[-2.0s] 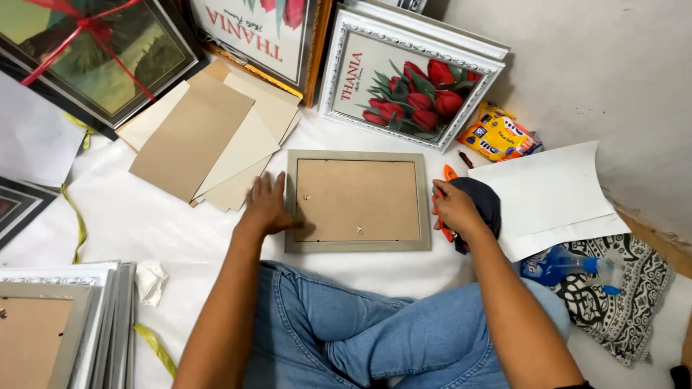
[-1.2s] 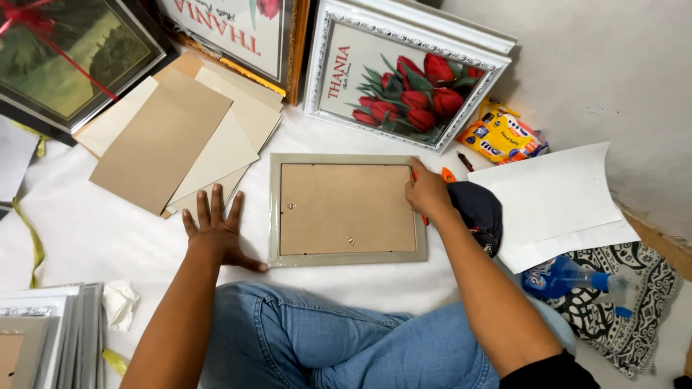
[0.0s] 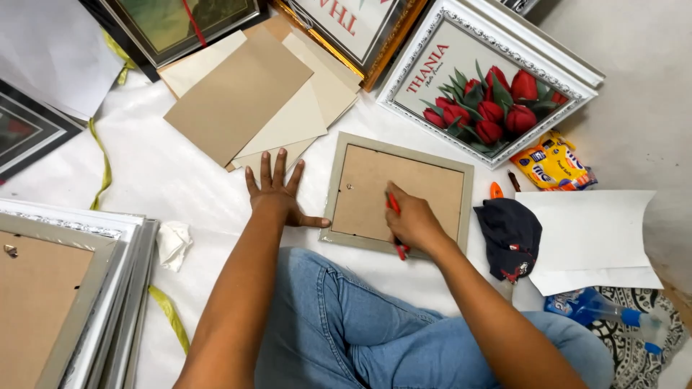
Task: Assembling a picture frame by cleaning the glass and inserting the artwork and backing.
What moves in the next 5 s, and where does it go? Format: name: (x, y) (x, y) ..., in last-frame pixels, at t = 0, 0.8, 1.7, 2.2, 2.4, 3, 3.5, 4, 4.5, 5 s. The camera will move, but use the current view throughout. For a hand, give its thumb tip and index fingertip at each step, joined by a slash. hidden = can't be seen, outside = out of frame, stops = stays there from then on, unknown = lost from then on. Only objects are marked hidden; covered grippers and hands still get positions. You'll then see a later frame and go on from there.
red utility knife: (397, 225) (349, 227) hidden hidden (507, 216) (474, 205) (469, 216) (464, 215) (457, 212) (467, 212)
left hand: (329, 223)/(299, 161) (328, 225)/(297, 162) (328, 222)/(299, 158) (331, 222)/(301, 157) (332, 223)/(302, 158) (341, 183)/(305, 178) (349, 200)/(323, 187) (346, 200)/(325, 186) (372, 167)/(376, 140) (376, 155)/(375, 147)
right hand: (384, 221)/(385, 190) (332, 228)/(333, 204) (440, 252)/(409, 244) (480, 244)/(456, 227) (497, 208)/(508, 177) (460, 214)/(466, 221) (464, 225)/(470, 228) (462, 224)/(468, 227) (452, 218)/(454, 219) (468, 217)/(465, 221)

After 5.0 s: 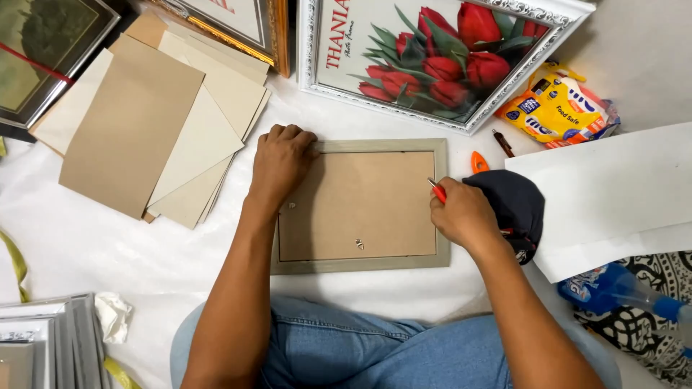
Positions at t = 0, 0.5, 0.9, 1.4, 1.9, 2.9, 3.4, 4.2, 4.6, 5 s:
red utility knife: (440, 193) (421, 210) (447, 186) (465, 172) (418, 197) (435, 183) (440, 184) (446, 194) (452, 214) (452, 216)
left hand: (315, 151)/(313, 141) (376, 168)/(380, 137) (395, 150)/(388, 137) (411, 226)/(403, 205) (410, 260)/(407, 248) (305, 260)/(308, 241) (295, 218)/(281, 216) (284, 210)/(281, 207) (283, 211)/(279, 204) (285, 204)/(285, 203)
right hand: (440, 201)/(440, 203) (426, 217)/(423, 218) (454, 199)/(447, 193) (470, 188)/(462, 172) (429, 213)/(418, 203) (437, 201)/(434, 188) (441, 201)/(438, 193) (446, 211)/(447, 208) stops

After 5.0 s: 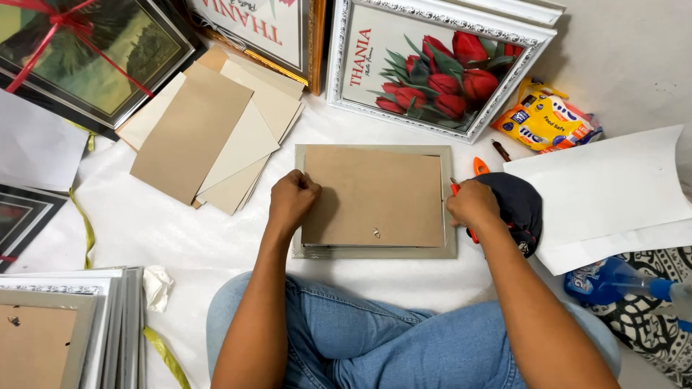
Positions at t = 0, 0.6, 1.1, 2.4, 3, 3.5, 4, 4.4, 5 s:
red utility knife: (463, 211) (464, 180) (444, 180) (409, 243) (446, 192) (427, 193) (390, 255) (384, 247) (393, 248)
brown backing board with metal hangers: (373, 197) (322, 169) (199, 134) (215, 146) stops
white insert sheet: hidden (387, 210) (387, 210) (387, 210) (387, 210) (386, 192) (390, 190) stops
left hand: (313, 192)/(313, 193) (240, 153)/(247, 155) (162, 181)/(163, 184) (296, 168)/(273, 166) (304, 176)/(290, 186) (314, 176)/(291, 165) (342, 192)/(311, 146) (342, 199)/(313, 151) (342, 208)/(309, 158)
right hand: (457, 204)/(457, 208) (462, 191)/(465, 187) (441, 188)/(436, 176) (411, 263)/(419, 262) (445, 203)/(453, 199) (415, 202)/(418, 180) (387, 267)/(387, 265) (378, 261)/(371, 239) (391, 263)/(400, 262)

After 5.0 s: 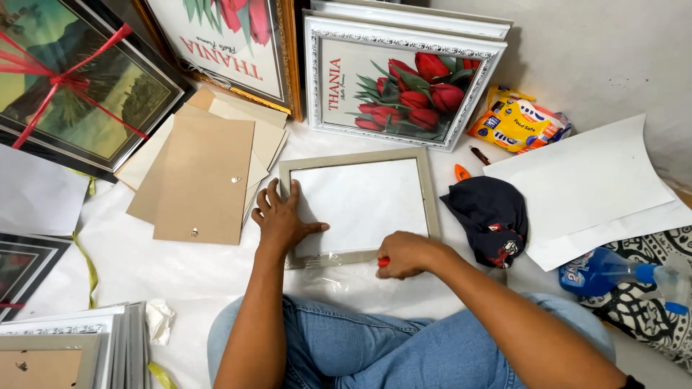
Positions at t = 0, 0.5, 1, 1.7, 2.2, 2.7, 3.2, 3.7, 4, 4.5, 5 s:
red utility knife: (384, 261) (429, 187) (553, 184) (659, 159) (484, 243) (479, 240) stops
white insert sheet: (359, 205) (367, 185) (466, 139) (557, 171) (565, 163) stops
dark navy cloth: (488, 218) (488, 218) (488, 218) (488, 218) (488, 218) (520, 211) (492, 216) (529, 226) (523, 232) (526, 245) (524, 243)
left hand: (330, 228)/(295, 183) (309, 208)/(315, 197) (295, 182)/(289, 171) (291, 187)/(285, 176) (292, 184)/(278, 175) (287, 181)/(272, 175) stops
right hand: (383, 276)/(392, 275) (414, 190)/(439, 163) (532, 159)/(534, 158) (636, 166)/(682, 157) (457, 220)/(464, 208) (463, 166)/(472, 159) (481, 174)/(492, 171) (504, 182)/(527, 176) (494, 193)/(498, 191) (507, 208)/(518, 201) (499, 200)/(507, 183)

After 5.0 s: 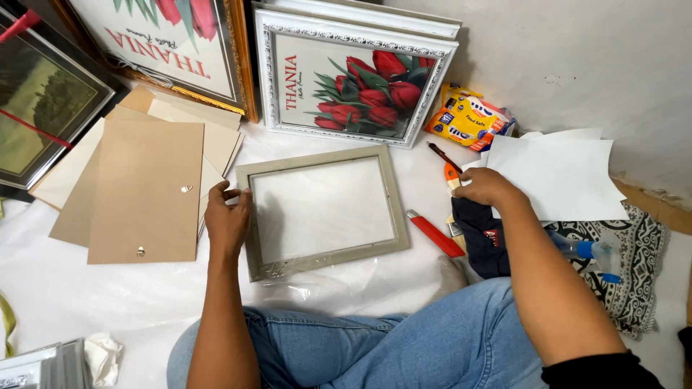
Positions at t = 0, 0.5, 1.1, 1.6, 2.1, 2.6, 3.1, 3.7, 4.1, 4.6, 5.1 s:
white insert sheet: (555, 178) (555, 178) (555, 178) (555, 178) (555, 178) (575, 177) (528, 193) (539, 191) (549, 183) (533, 170) (540, 169)
stack of white paper sheets: (562, 135) (562, 135) (562, 135) (562, 135) (562, 135) (526, 226) (526, 203) (535, 202) (541, 194) (526, 179) (531, 178)
dark navy cloth: (481, 236) (495, 221) (495, 221) (482, 237) (449, 246) stops
paintbrush with orange-tipped handle: (454, 189) (451, 187) (595, 160) (564, 153) (585, 155) (675, 103) (656, 110) (640, 117) (639, 117) (615, 121) (564, 128)
left hand: (245, 191)/(226, 186) (253, 189)/(232, 183) (406, 226)/(398, 206) (426, 213)/(424, 213) (513, 280)/(515, 288) (458, 199)/(455, 205) (465, 195)/(451, 198) (498, 191)/(462, 190) (507, 178)/(481, 190) (495, 180)/(469, 185) (487, 179)/(463, 178)
right hand: (455, 195)/(462, 179) (425, 180)/(435, 170) (402, 161)/(398, 149) (408, 160)/(403, 146) (421, 160)/(424, 156) (476, 120)/(479, 97) (483, 115)/(486, 99) (469, 123)/(468, 105) (473, 121)/(471, 106) (484, 117)/(481, 103) (494, 122)/(470, 109)

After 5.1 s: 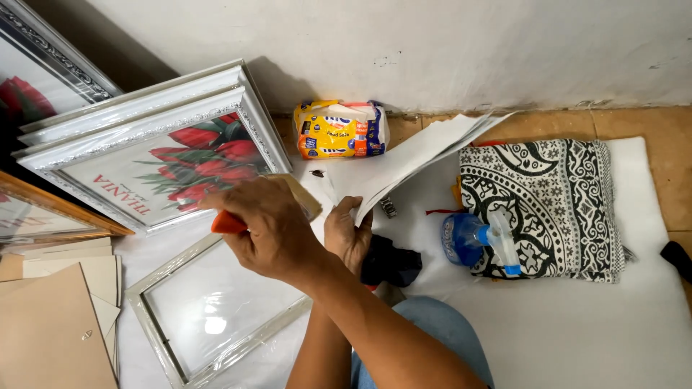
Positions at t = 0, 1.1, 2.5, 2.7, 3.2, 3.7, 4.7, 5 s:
white insert sheet: (411, 162) (428, 171) (373, 212) stops
stack of white paper sheets: (415, 169) (432, 175) (358, 214) stops
paintbrush with orange-tipped handle: (270, 209) (240, 216) (203, 262) (211, 254) (192, 305) (172, 323) (234, 253) (158, 349)
left hand: (357, 196)/(346, 196) (378, 201)/(360, 190) (243, 345)/(231, 321) (238, 343)/(227, 325) (150, 364)/(90, 344) (153, 378)/(81, 354) (168, 379)/(86, 351) (170, 380)/(88, 353)
right hand: (214, 217)/(199, 202) (207, 223)/(192, 214) (188, 251)/(198, 245) (199, 249)/(206, 238) (188, 311)/(191, 291) (165, 332)/(172, 308) (231, 260)/(229, 245) (171, 352)/(156, 338)

